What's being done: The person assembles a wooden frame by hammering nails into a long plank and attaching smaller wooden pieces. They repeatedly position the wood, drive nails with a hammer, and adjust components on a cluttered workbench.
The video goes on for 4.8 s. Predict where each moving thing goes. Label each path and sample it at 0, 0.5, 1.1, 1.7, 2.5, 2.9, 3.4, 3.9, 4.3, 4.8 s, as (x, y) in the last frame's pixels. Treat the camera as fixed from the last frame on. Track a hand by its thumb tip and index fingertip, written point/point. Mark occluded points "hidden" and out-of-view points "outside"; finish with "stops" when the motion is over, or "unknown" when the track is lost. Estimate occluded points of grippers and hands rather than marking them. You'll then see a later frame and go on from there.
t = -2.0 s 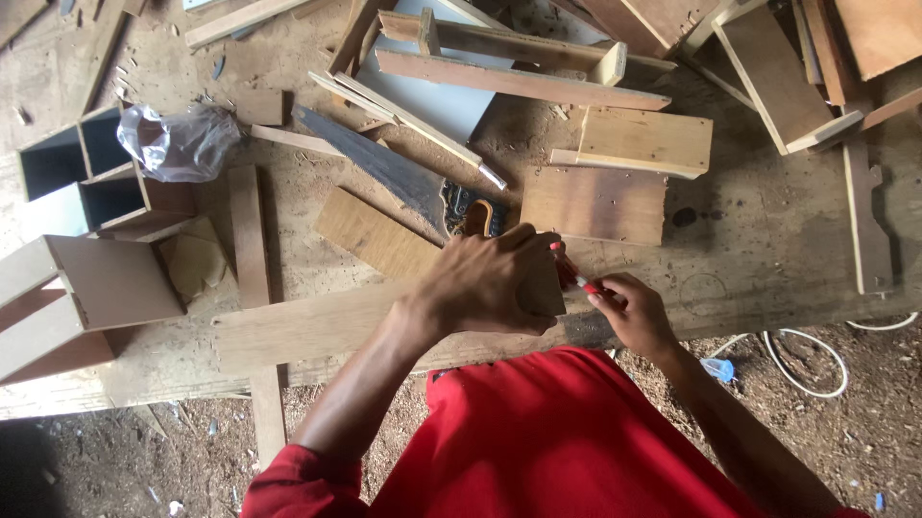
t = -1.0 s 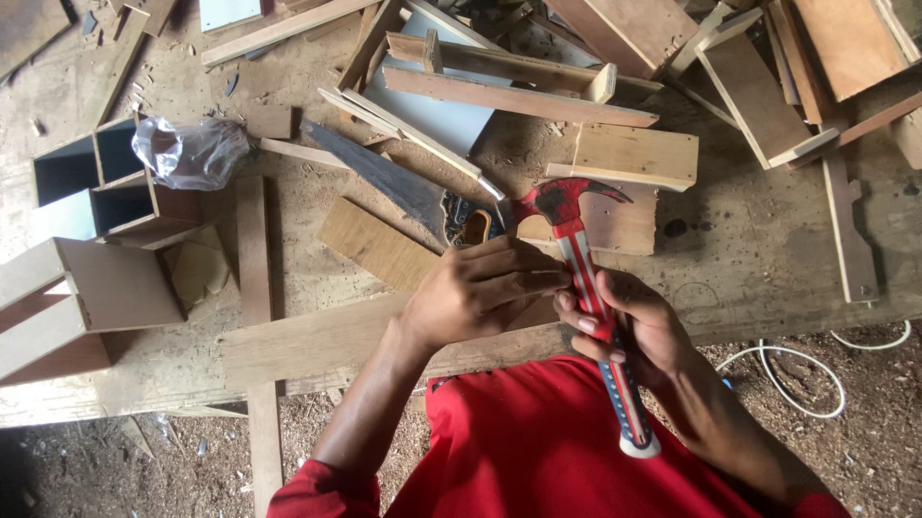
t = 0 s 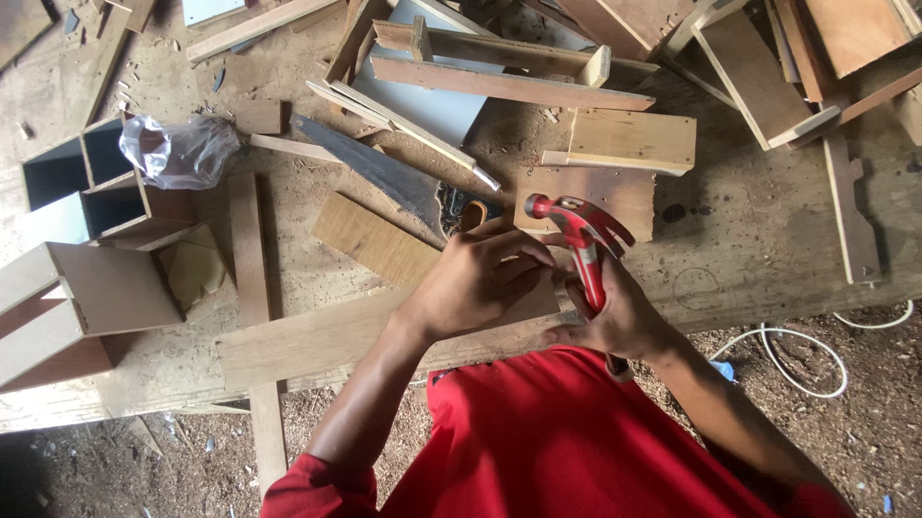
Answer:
red claw hammer: (591, 281) (584, 270) (611, 268) (648, 295) (648, 285) (643, 290) (628, 299) (623, 297) (657, 284) (631, 290)
U-shaped wooden frame: (382, 331) (386, 325) (382, 320) stops
left hand: (536, 275)/(546, 261) (534, 297)/(543, 282) (547, 293)/(556, 255) (543, 295)/(529, 265) (540, 286)/(535, 251) (541, 285)/(537, 248) (536, 289)/(529, 252) (541, 291)/(526, 248) (508, 300)/(509, 215) (513, 294)/(515, 220)
right hand: (545, 345)/(550, 233) (540, 324)/(535, 243) (574, 294)/(583, 261) (645, 333)/(633, 290) (642, 319)/(627, 284) (638, 319)/(635, 294) (631, 324)/(624, 293) (626, 324)/(618, 288) (642, 316)/(630, 285) (629, 320)/(621, 277)

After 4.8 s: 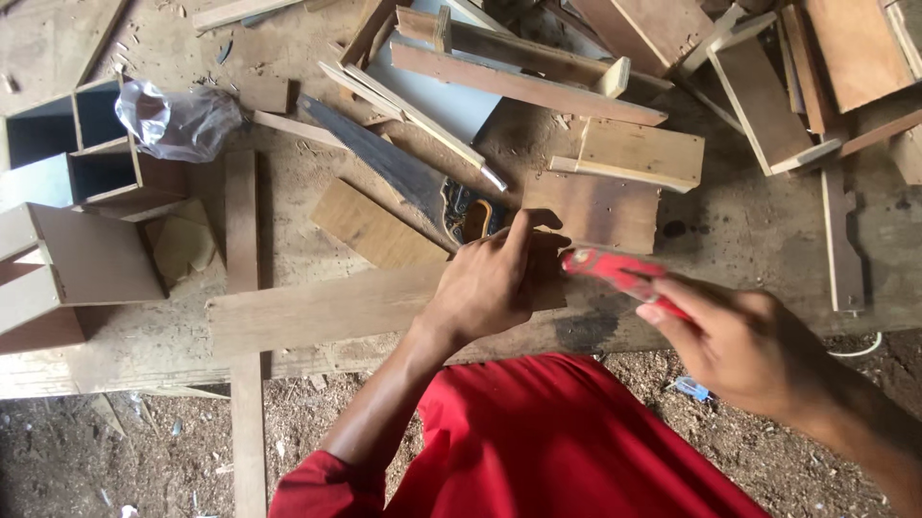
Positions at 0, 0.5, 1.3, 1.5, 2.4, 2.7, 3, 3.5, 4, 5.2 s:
red claw hammer: (645, 288) (635, 292) (639, 299) (675, 300) (639, 289) (644, 290) (627, 294) (625, 292) (670, 305) (609, 292)
left hand: (521, 287)/(529, 212) (556, 287)/(543, 217) (552, 275)/(544, 214) (550, 272)/(550, 212) (547, 243)/(534, 205) (547, 238)/(520, 257) (535, 260)/(526, 251) (518, 255)/(503, 258) (508, 250)/(501, 256) (505, 250)/(502, 247)
right hand: (643, 318)/(635, 275) (640, 323)/(622, 286) (644, 328)/(640, 285) (652, 333)/(643, 295) (633, 322)/(629, 295) (644, 319)/(645, 306) (631, 321)/(644, 319) (631, 320)/(635, 312) (642, 327)/(639, 281) (626, 316)/(626, 289)

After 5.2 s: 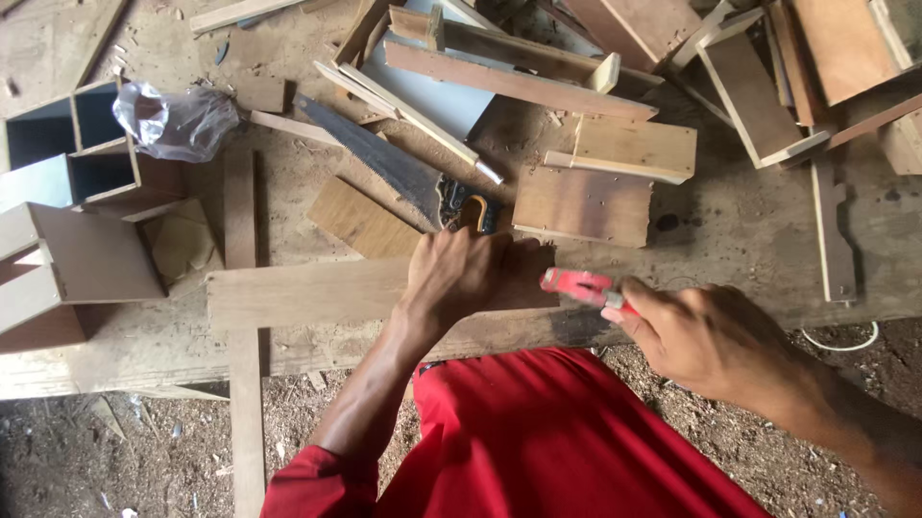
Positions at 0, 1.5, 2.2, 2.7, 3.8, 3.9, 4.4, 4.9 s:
red claw hammer: (605, 295) (588, 285) (553, 273) stops
U-shaped wooden frame: (380, 289) (394, 345) (406, 334) (446, 298) (437, 310) (421, 315) (418, 310) (388, 317)
left hand: (504, 251)/(501, 248) (302, 299)/(323, 320) (317, 305)/(326, 323) (296, 326)/(313, 301) (349, 327)/(345, 318) (346, 326)/(338, 310) (349, 327)/(340, 312) (342, 350)/(296, 323)
right hand: (621, 319)/(622, 292) (590, 301)/(588, 278) (523, 362)/(528, 300) (529, 332)/(534, 294) (549, 299)/(556, 276) (607, 285)/(618, 287) (395, 275)/(407, 220) (406, 275)/(426, 216)

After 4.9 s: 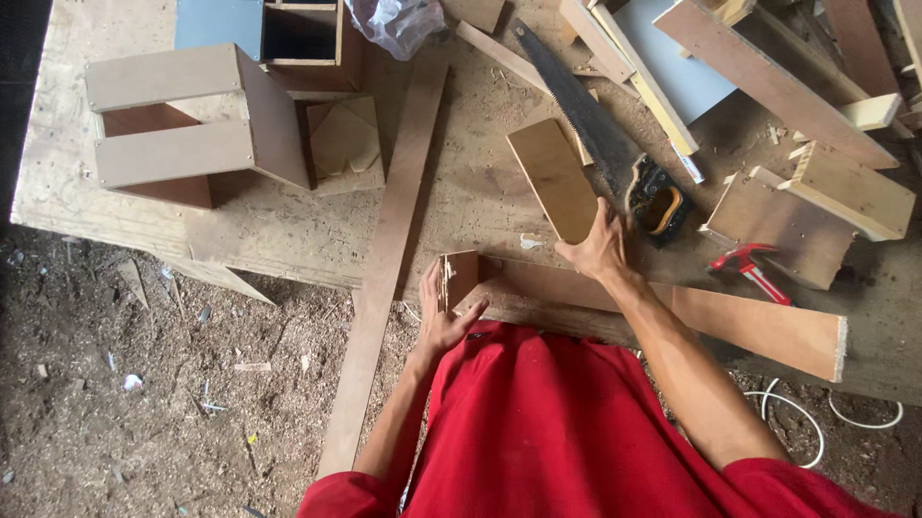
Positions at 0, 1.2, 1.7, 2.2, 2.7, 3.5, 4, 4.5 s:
U-shaped wooden frame: (556, 285) (752, 289) stops
long narrow plywood strip: (382, 266) (471, 210) (598, 293) (607, 299) (593, 299) (579, 295) (585, 304) (567, 305)
small yellowish plywood board: (558, 183) (590, 210) stops
left hand: (483, 302)/(444, 259) (393, 334)/(360, 267) (543, 324)/(568, 265) (547, 330)/(576, 254) (494, 325)/(510, 252) (495, 315)/(502, 253) (331, 317)/(343, 314) (260, 266)/(274, 240)
right hand: (558, 244)/(606, 191) (702, 304)/(695, 220) outside outside outside outside outside outside/(901, 316)

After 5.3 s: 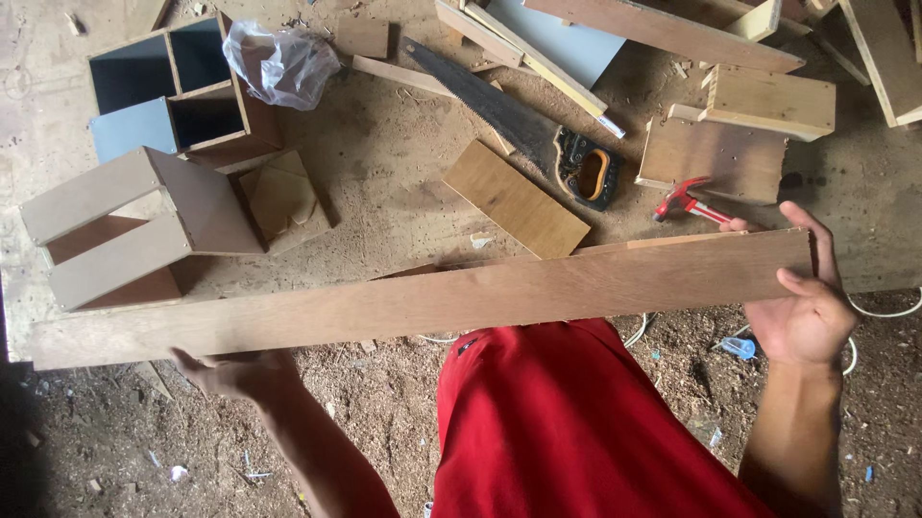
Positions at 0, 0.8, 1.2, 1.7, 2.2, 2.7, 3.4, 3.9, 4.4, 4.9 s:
left hand: (171, 358)/(196, 316) (347, 314)/(343, 262) (346, 313)/(341, 261) (346, 318)/(346, 277) (340, 319)/(344, 282) (341, 317)/(347, 279) (341, 317)/(348, 274) (328, 330)/(350, 278) (331, 341)/(349, 280) (336, 396)/(327, 384)
right hand: (782, 278)/(786, 220) (772, 275)/(768, 214) (783, 263)/(766, 206) (779, 261)/(753, 214) (796, 263)/(763, 225) (794, 268)/(755, 231) (776, 254)/(757, 226) (785, 259)/(756, 230) (782, 260)/(755, 230) (772, 261)/(746, 235)

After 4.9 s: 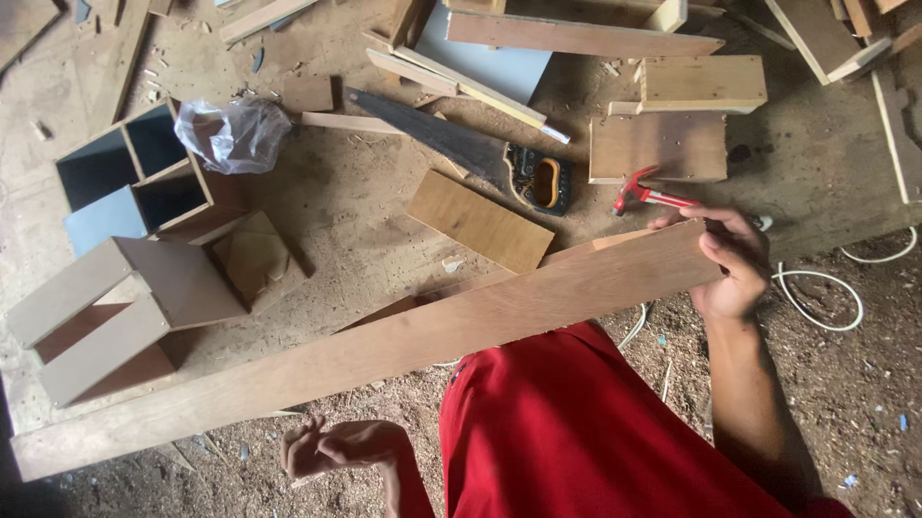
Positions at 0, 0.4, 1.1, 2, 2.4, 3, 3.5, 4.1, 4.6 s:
long narrow plywood strip: (396, 344) (408, 337) (462, 303) (437, 268) (437, 270) (448, 252) (469, 267) (459, 303) (478, 286)
left hand: (314, 433)/(309, 422) (701, 305)/(686, 195) (715, 279)/(694, 210) (710, 277)/(687, 193) (687, 274)/(676, 195) (697, 266)/(676, 181) (709, 257)/(725, 195) (725, 240)/(688, 184) (715, 225)/(721, 185)
right hand: (711, 240)/(686, 217) (716, 237)/(714, 213) (728, 212)/(699, 214) (586, 98)/(588, 93) (578, 100)/(584, 96) (609, 98)/(610, 93) (721, 172)/(712, 168) (732, 214)/(735, 199) (723, 211)/(726, 196)

